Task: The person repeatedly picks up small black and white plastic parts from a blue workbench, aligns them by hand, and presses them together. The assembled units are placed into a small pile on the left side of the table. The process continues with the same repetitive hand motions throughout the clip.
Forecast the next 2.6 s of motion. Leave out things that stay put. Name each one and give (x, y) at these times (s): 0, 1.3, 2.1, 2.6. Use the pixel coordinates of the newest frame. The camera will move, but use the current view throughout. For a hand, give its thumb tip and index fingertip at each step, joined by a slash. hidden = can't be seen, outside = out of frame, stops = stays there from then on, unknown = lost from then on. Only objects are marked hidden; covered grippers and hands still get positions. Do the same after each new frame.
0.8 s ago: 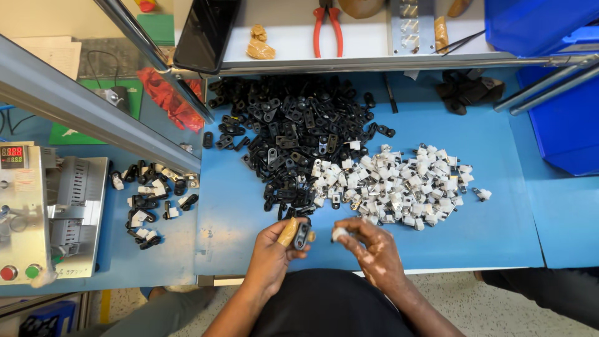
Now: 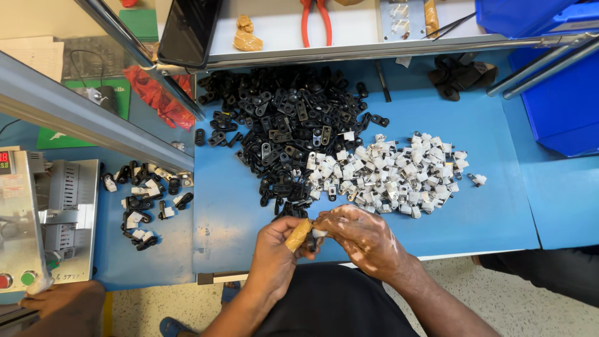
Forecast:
black oval plastic part: (310, 241) (327, 232) (321, 215) (328, 228)
small white plastic part: (319, 233) (342, 231) (327, 228) (326, 246)
left hand: (306, 227)/(310, 226) (316, 235)/(314, 212) (316, 218)/(305, 196) (317, 230)/(311, 209)
right hand: (330, 234)/(317, 223) (329, 246)/(332, 226) (320, 235)/(332, 209) (309, 261)/(334, 238)

